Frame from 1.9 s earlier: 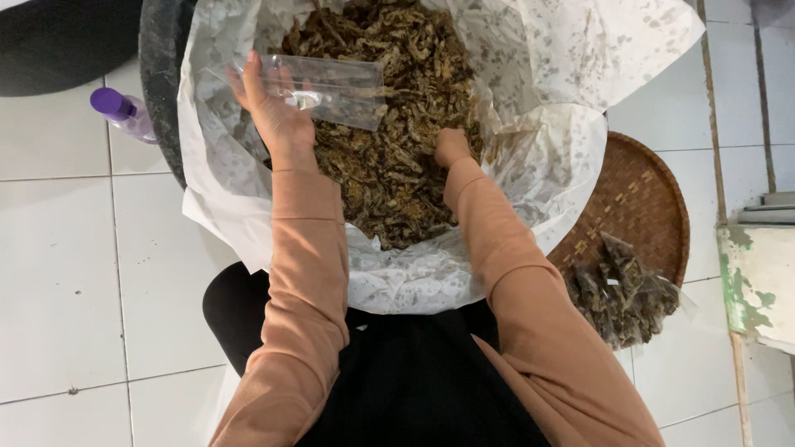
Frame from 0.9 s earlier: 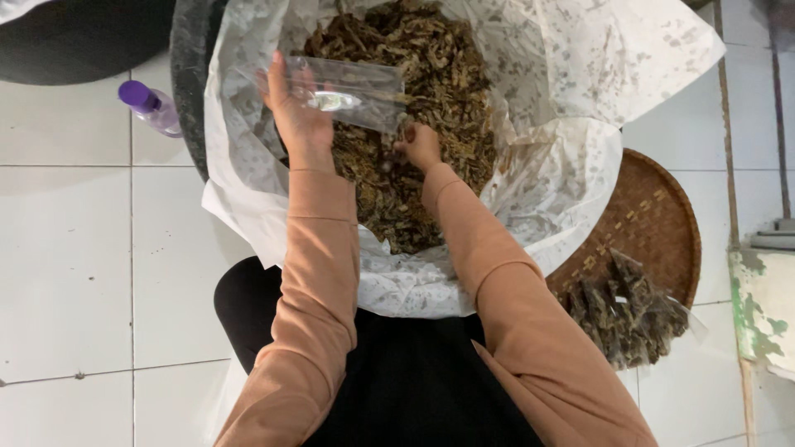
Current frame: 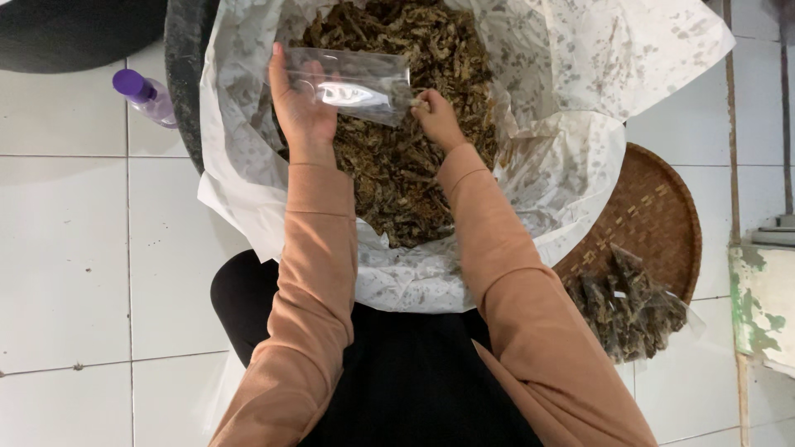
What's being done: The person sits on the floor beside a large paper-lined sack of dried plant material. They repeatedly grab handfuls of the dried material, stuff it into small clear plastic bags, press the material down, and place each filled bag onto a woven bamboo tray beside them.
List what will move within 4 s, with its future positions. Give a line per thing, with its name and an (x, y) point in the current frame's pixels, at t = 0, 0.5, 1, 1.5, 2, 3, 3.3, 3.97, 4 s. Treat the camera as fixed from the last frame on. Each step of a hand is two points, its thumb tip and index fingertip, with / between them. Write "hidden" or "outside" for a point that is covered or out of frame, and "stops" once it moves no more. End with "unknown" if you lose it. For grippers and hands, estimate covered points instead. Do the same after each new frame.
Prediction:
left hand: (275, 52)/(281, 46) (270, 61)/(281, 51) (279, 63)/(292, 55) stops
right hand: (406, 102)/(413, 97) (364, 157)/(373, 116) (393, 125)/(383, 105) (426, 138)/(417, 125) (423, 176)/(417, 155) (407, 143)/(421, 138) (430, 126)/(428, 117) (392, 150)/(408, 146) (389, 149)/(402, 142)

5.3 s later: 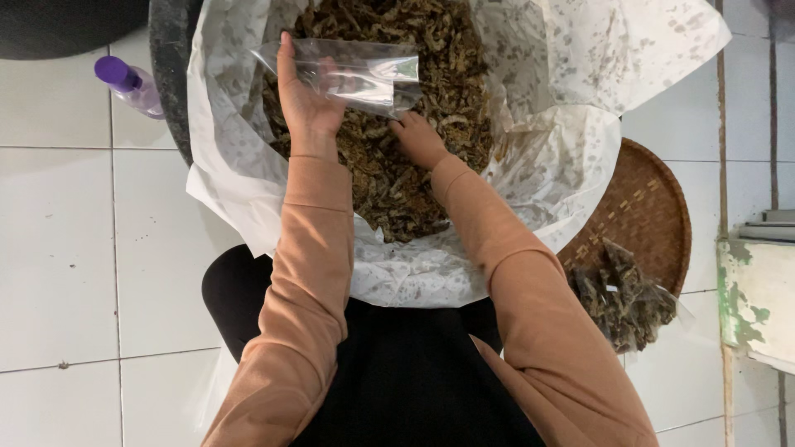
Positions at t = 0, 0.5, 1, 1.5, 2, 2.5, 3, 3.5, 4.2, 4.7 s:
small clear plastic bag: (353, 75) (353, 74) (352, 75) (357, 78) (357, 77) (359, 81) (357, 81) (348, 73) (344, 55) (356, 78)
handful of dried plant pieces: hidden hidden hidden hidden hidden hidden hidden hidden (458, 25) (379, 79)
left hand: (283, 44)/(304, 43) (285, 44)/(303, 45) (284, 47)/(292, 42) (287, 48)/(305, 46) (286, 46)/(305, 49) (290, 47)/(308, 48) (288, 51)/(305, 51) (276, 51)/(292, 44) (276, 60)/(303, 53) (299, 56)/(338, 50)
right hand: (399, 138)/(388, 117) (384, 110)/(377, 88) (400, 129)/(405, 113) (400, 170)/(405, 139) (424, 151)/(425, 140) (414, 147)/(412, 127) (414, 125)/(411, 114) (403, 114)/(409, 103) (471, 42)/(473, 20) (397, 99)/(380, 74)

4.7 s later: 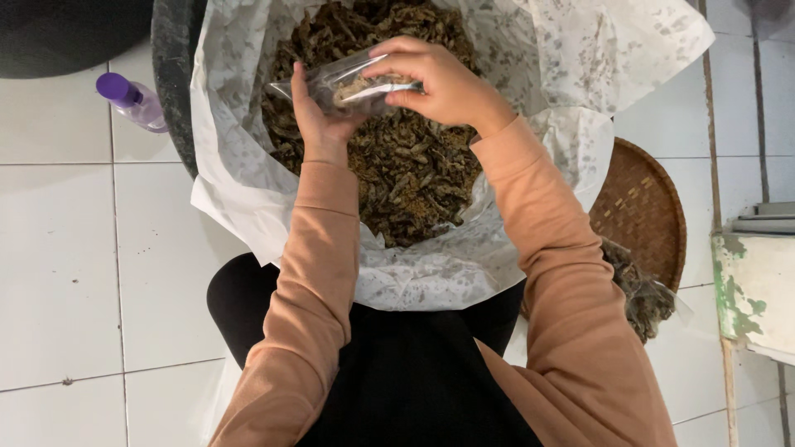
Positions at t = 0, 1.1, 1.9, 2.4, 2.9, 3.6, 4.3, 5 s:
small clear plastic bag: (350, 87) (347, 80) (356, 76) (340, 73) (350, 74) (334, 76) (350, 76) (361, 77)
handful of dried plant pieces: hidden (477, 88) (394, 64) (409, 49) (407, 85) hidden hidden hidden
left hand: (293, 67)/(332, 59) (279, 69)/(307, 65) (318, 63)/(346, 63) (270, 67)/(293, 49) (277, 66)/(306, 50) (258, 92)/(281, 68) (273, 85)/(299, 63) (290, 81)/(320, 63)
right hand: (390, 106)/(373, 82) (472, 86)/(462, 69) (389, 78)/(376, 55) (402, 76)/(423, 39) (413, 86)/(403, 74) (435, 40)/(460, 29) (439, 137)/(445, 134) (446, 84)/(444, 78)

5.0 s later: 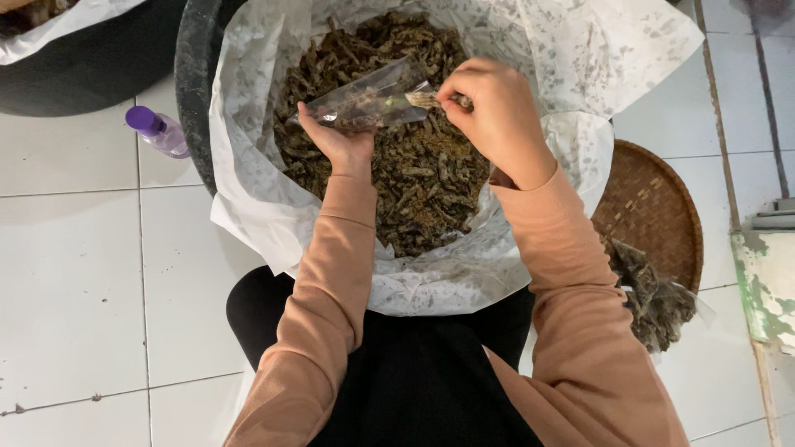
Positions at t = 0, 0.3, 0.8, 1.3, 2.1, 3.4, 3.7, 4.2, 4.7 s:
small clear plastic bag: (365, 99) (367, 102) (355, 98) (339, 75) (324, 97) (352, 94) (409, 85) (701, 219) (638, 303)
dried plant piece: (432, 99) (371, 107) hidden hidden hidden hidden hidden hidden hidden
left hand: (299, 107)/(326, 89) (310, 97)/(341, 76) (277, 69)/(314, 42) (287, 73)/(314, 53) (273, 93)/(291, 79) (321, 89)/(338, 69) (392, 81)/(413, 73) (634, 221)/(606, 180) unknown
right hand: (443, 101)/(441, 95) (398, 110)/(383, 98) (390, 134)/(373, 125) (368, 147)/(346, 128) (399, 204)/(383, 179) (387, 93)/(390, 86) (436, 122)/(447, 105) (661, 249)/(716, 233) (573, 293)/(603, 291)

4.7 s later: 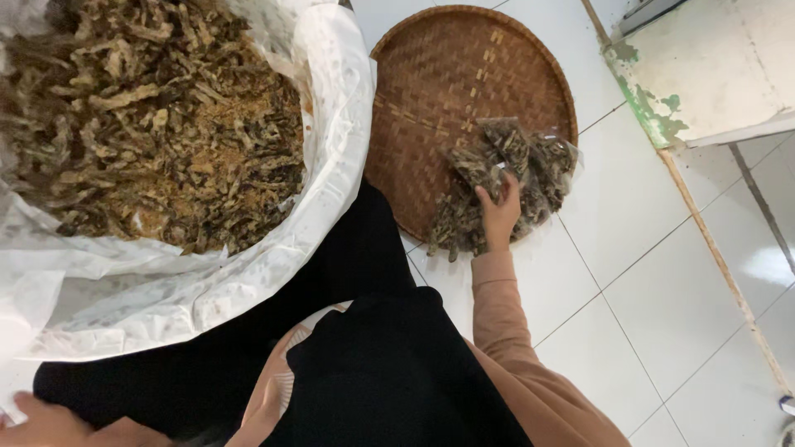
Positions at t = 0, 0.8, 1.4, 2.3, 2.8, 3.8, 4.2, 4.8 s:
small clear plastic bag: (532, 168) (522, 168) (472, 165) stops
small clear plastic bag: hidden hidden hidden hidden outside (231, 7) (71, 125) (113, 107)
right hand: (478, 185)/(505, 169) (486, 137)/(501, 125) (229, 84)/(217, 58) (202, 53)/(190, 33) outside outside (146, 159)/(85, 142) (170, 42)/(128, 33)

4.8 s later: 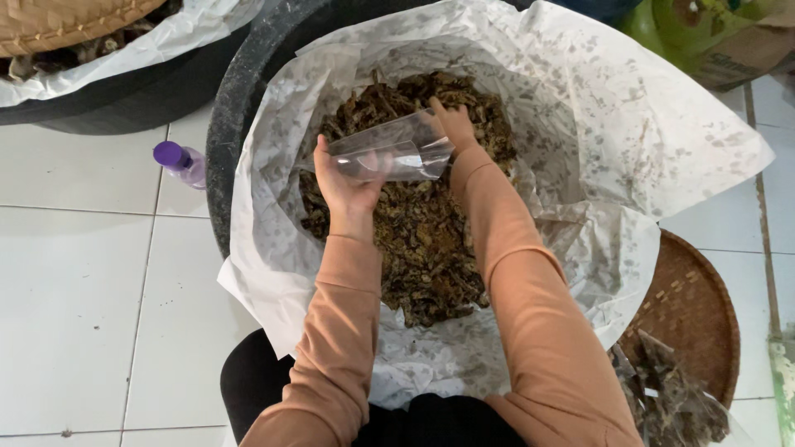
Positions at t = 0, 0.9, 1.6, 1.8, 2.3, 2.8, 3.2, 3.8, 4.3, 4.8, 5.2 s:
small clear plastic bag: (383, 149) (393, 134) (371, 137) (367, 144) (397, 138) (396, 142) (368, 128) (364, 129) (391, 128) (391, 130) (397, 125)
handful of dried plant pieces: hidden (474, 89) (420, 114) (374, 127) (395, 163) hidden hidden hidden hidden hidden hidden
handful of dried plant pieces: hidden hidden hidden hidden (527, 83) (441, 113) (365, 139) (360, 144) (389, 144) (401, 134) (403, 133)
large handful of dried plant pieces: hidden hidden hidden hidden hidden hidden hidden hidden (549, 72) (492, 96) (503, 78)
left hand: (320, 141)/(346, 136) (328, 147)/(358, 139) (304, 158)/(339, 138) (301, 158)/(339, 137) (328, 157)/(365, 139) (324, 161)/(362, 142) (286, 150)/(325, 117) (284, 156)/(314, 127) (314, 151)/(347, 127) (322, 150)/(349, 133) (324, 144)/(357, 123)
right hand: (437, 124)/(414, 102) (452, 110)/(460, 78) (460, 140)/(442, 88) (467, 129)/(475, 94) (514, 98)/(534, 63) (462, 144)/(451, 105) (434, 129)/(436, 96) (386, 185)/(382, 156) (544, 60)/(587, 45) (482, 92)/(520, 77) (496, 75)/(538, 52)

